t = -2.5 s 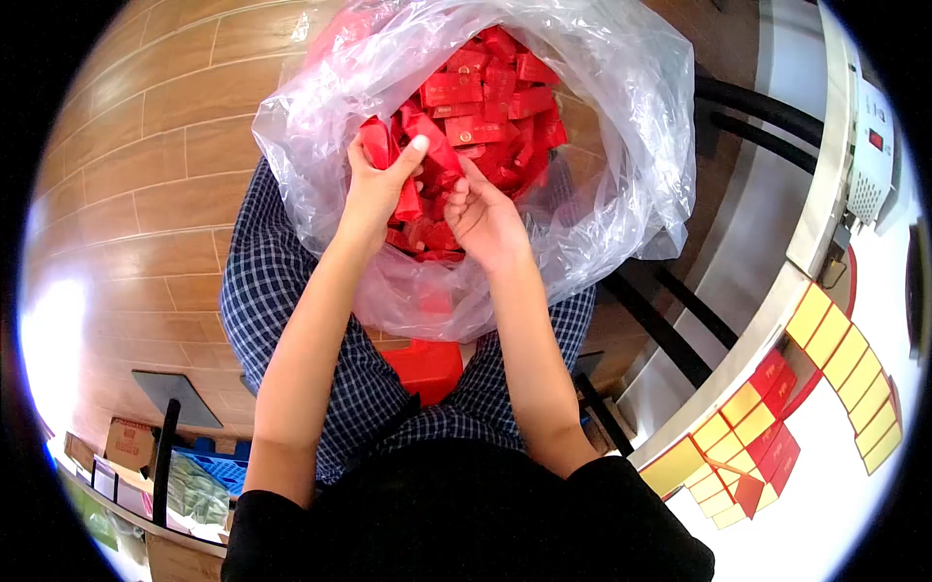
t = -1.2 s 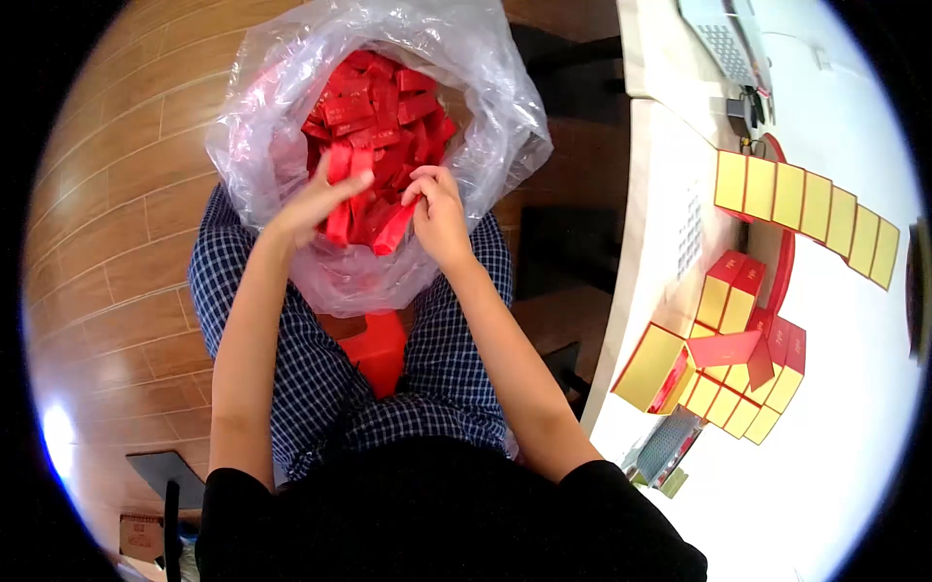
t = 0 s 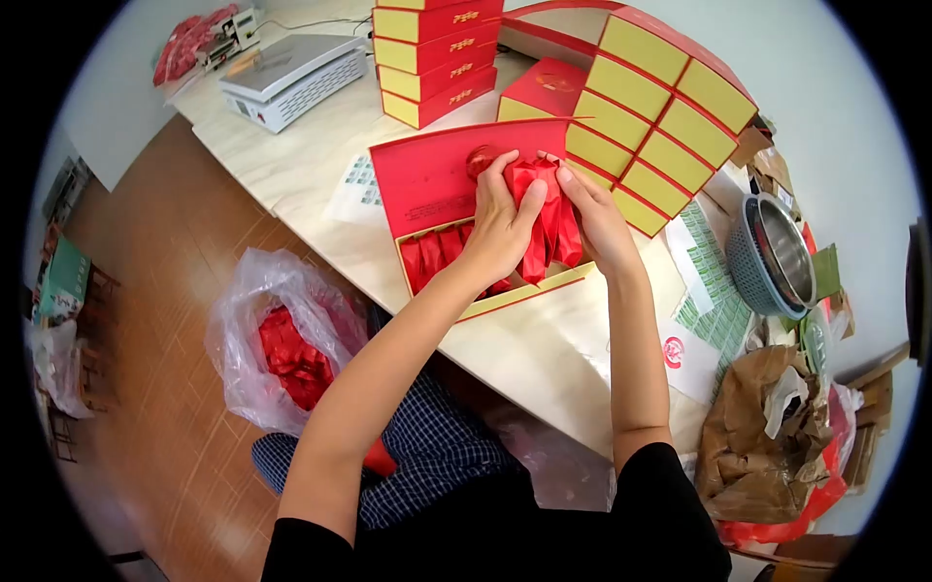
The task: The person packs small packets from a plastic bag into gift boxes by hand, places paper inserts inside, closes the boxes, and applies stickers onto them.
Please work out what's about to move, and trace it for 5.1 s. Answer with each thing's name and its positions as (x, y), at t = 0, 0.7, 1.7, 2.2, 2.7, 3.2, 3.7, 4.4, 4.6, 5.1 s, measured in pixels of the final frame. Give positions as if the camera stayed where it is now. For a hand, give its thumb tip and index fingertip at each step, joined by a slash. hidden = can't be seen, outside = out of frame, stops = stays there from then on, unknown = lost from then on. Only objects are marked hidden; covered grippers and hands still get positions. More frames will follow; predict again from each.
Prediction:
red and gold hinged gift box: (488, 247) (488, 247) (488, 247) (484, 240) (443, 254) (464, 240) stops
bunch of red foil packets: (542, 215) (527, 246) (514, 254) (485, 254) hidden hidden hidden hidden hidden hidden
bunch of red foil packets: hidden hidden hidden hidden hidden hidden hidden (291, 355) (265, 354) (264, 357)
left hand: (539, 183)/(509, 153) (515, 210)/(496, 209) (451, 227)/(440, 204) (423, 263)/(392, 235) (283, 326)/(290, 316) (223, 358)/(225, 352) (238, 356)/(241, 350) (240, 358)/(247, 359) (245, 344)/(253, 351) (249, 342)/(267, 348)
right hand: (564, 167)/(541, 157) (535, 198)/(520, 204) (536, 216)/(549, 220) (479, 228)/(508, 233) (394, 245)/(401, 229) (332, 379)/(323, 367) (365, 383)/(346, 374) (285, 350)/(290, 345) (276, 346)/(278, 351) (272, 347)/(263, 353)

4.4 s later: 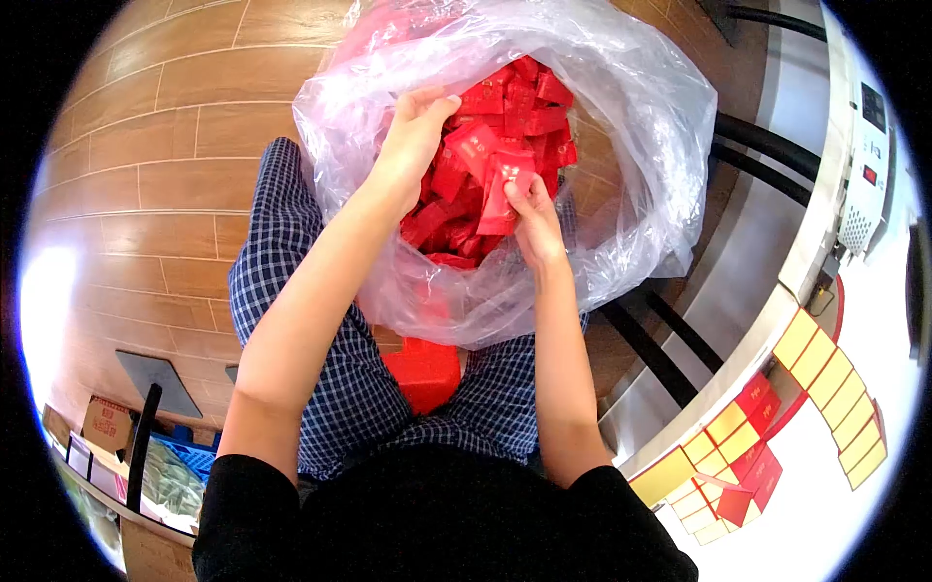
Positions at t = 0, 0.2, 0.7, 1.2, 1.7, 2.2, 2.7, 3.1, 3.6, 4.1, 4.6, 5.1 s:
bunch of red foil packets: (501, 189) (498, 167) (502, 195) (502, 171) (474, 154) (458, 143) (465, 154) (456, 147) (473, 145) (521, 317) (629, 527) (678, 521)
left hand: (454, 97)/(446, 91) (522, 147)/(476, 105) (530, 160)/(504, 150) (530, 194)/(514, 131) (502, 152)/(476, 100) (494, 124)/(453, 109) (505, 141)/(452, 121) (490, 129)/(426, 118) (511, 127)/(454, 115) (547, 316)/(521, 244) (630, 536)/(675, 499) (678, 531)/(704, 511)
right hand: (510, 183)/(511, 166) (524, 189)/(505, 176) (541, 231)/(521, 212) (523, 173)/(543, 134) (527, 125)/(523, 123) (482, 197)/(489, 186) (494, 188)/(497, 158) (516, 146)/(513, 149) (510, 153)/(519, 147) (564, 338)/(561, 337) (652, 528)/(673, 497) (692, 531)/(702, 515)

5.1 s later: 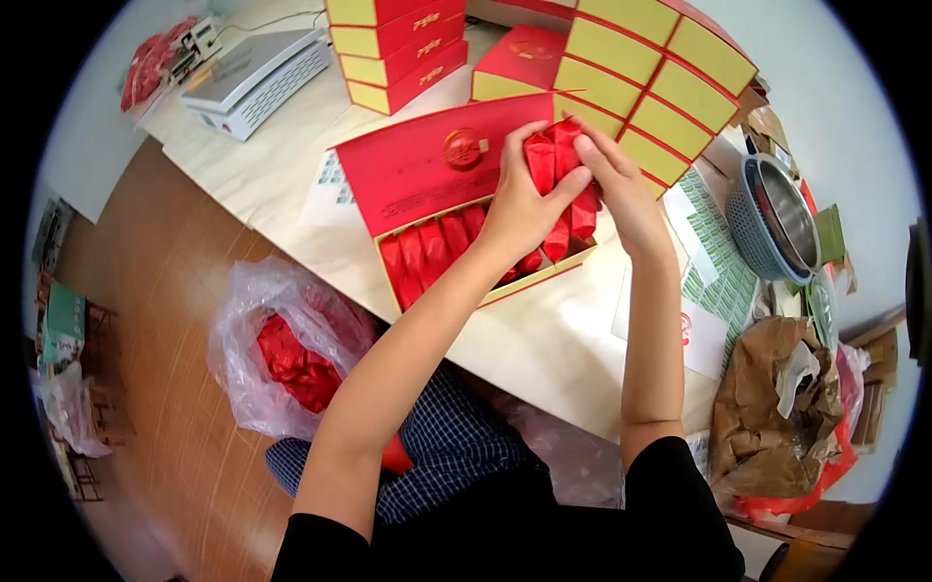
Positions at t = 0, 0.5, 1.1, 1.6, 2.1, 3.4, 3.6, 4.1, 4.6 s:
red and gold hinged gift box: (475, 233) (475, 233) (475, 233) (475, 233) (469, 230) (441, 245) (456, 226) stops
bunch of red foil packets: (561, 186) (557, 197) (560, 216) (542, 230) (533, 233) hidden hidden hidden hidden
left hand: (586, 174)/(540, 129) (563, 173)/(524, 146) (547, 177)/(517, 177) (538, 187)/(525, 176) (450, 205)/(449, 181) (253, 339)/(251, 327) (225, 378)/(223, 371) (229, 384)/(230, 378) (236, 386)/(237, 379)
right hand: (581, 137)/(568, 121) (571, 143)/(558, 140) (556, 160)/(545, 172) (550, 189)/(565, 193) (542, 197)/(554, 208) (411, 233)/(423, 204) (281, 351)/(276, 345) (340, 343)/(334, 336) (343, 355)/(333, 352)

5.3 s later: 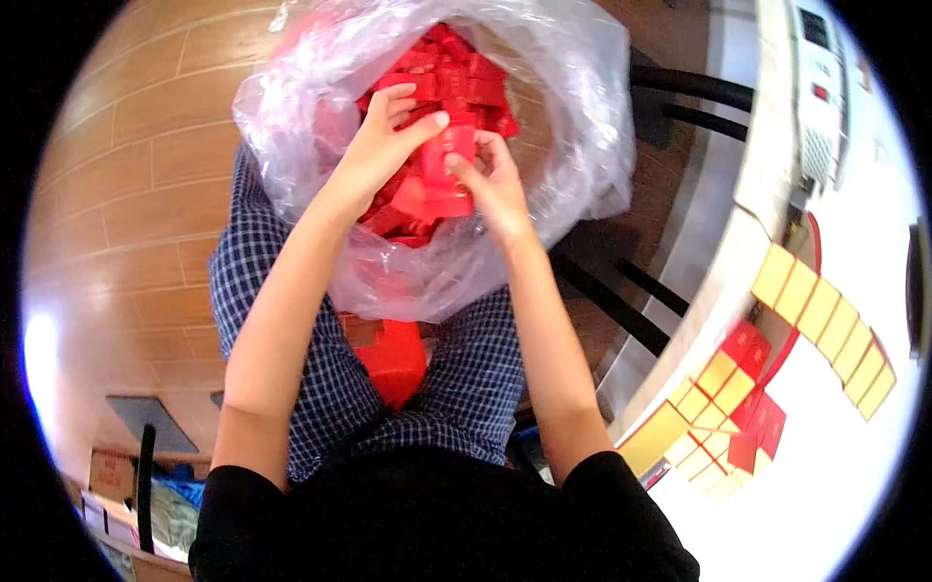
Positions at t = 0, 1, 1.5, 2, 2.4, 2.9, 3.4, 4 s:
bunch of red foil packets: (446, 169) (462, 490) (514, 530) (570, 527) (649, 506) (689, 522) (691, 496) (677, 476)
left hand: (442, 116)/(409, 89) (473, 487)/(475, 424) (532, 519)/(546, 493) (556, 508)/(596, 481) (679, 509)/(697, 463) (687, 495)/(713, 473) (672, 447)/(671, 445) (679, 443)/(675, 441)
right hand: (448, 158)/(461, 137) (539, 457)/(516, 452) (509, 494)/(479, 475) (582, 520)/(593, 520) (654, 528)/(672, 506) (695, 495)/(711, 498) (698, 471)/(712, 472) (690, 446)/(691, 444)

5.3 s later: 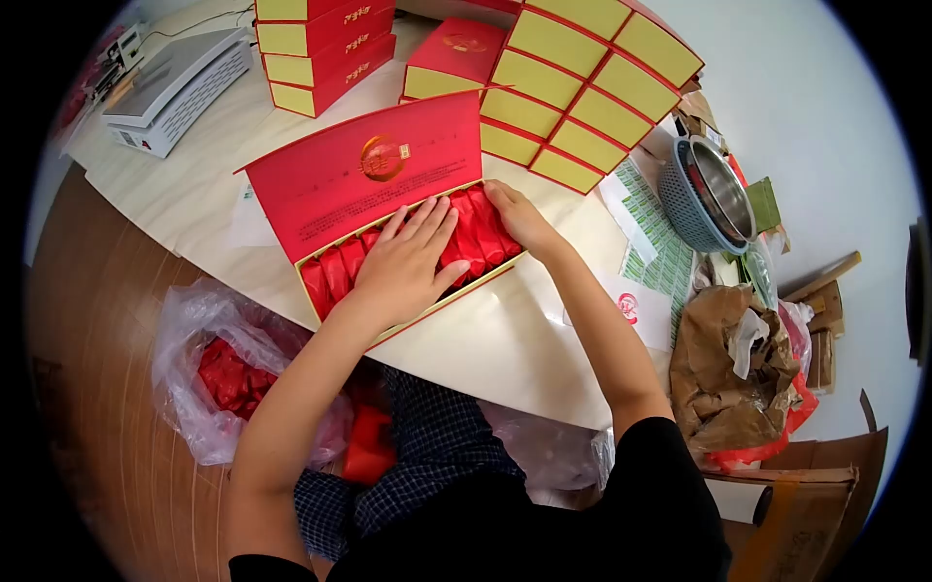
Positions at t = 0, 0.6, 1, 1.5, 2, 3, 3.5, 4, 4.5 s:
red and gold hinged gift box: (403, 240) (404, 247) (402, 245) (402, 245) (402, 245) (402, 245) (402, 245) (402, 245) (417, 272)
translucent paper insert with red logo: (620, 307) (620, 307) (620, 307) (619, 304) (621, 296) (413, 259) (413, 257) (413, 256) hidden
right hand: (488, 179)/(468, 185) (548, 228)/(551, 211) (597, 279)/(605, 263) (608, 269)/(613, 268) (600, 272)/(600, 271) (488, 185)/(492, 188) (489, 188)/(495, 189) (503, 149)/(492, 154) (499, 151)/(477, 195)

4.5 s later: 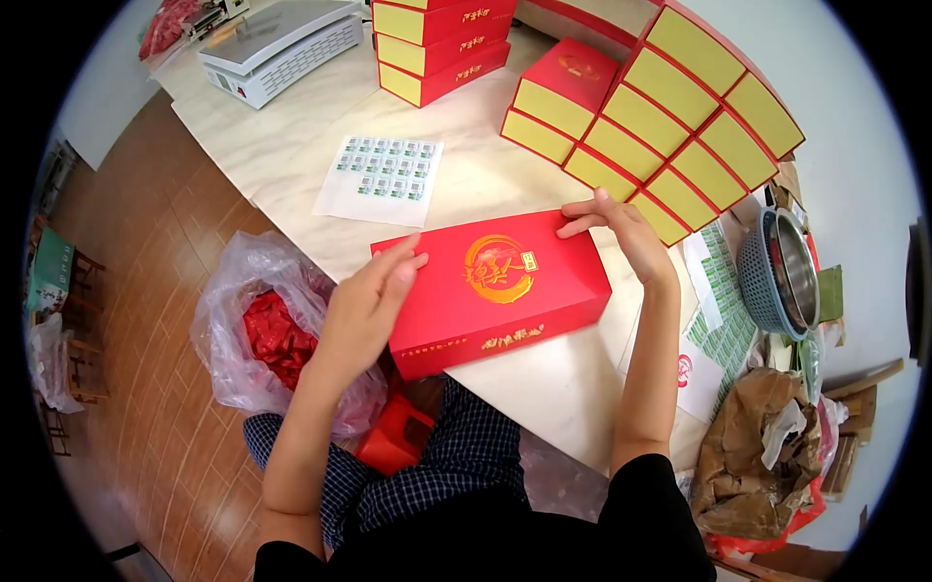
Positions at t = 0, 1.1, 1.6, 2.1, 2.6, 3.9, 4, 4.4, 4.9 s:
red and gold hinged gift box: (495, 288) (479, 275) (479, 275) (479, 275) (479, 275) (479, 275) (477, 275) (498, 327) (498, 328)
small white and green QR sticker: hidden hidden hidden hidden (365, 166) (391, 148) (397, 191) (416, 323) (407, 335)
left hand: (418, 272)/(416, 246) (367, 200)/(338, 177) (368, 198)/(350, 177) (365, 198)/(351, 179) (363, 200)/(353, 178) (354, 216)/(357, 196) (378, 251)/(384, 229) (392, 331)/(408, 311) (374, 321)/(411, 315)
right hand: (601, 187)/(570, 226) (399, 166)/(395, 155) (375, 178)/(360, 163) (372, 173)/(365, 163) (372, 174)/(365, 168) (400, 146)/(403, 142) (409, 184)/(406, 176) (430, 301)/(417, 271) (422, 324)/(410, 288)

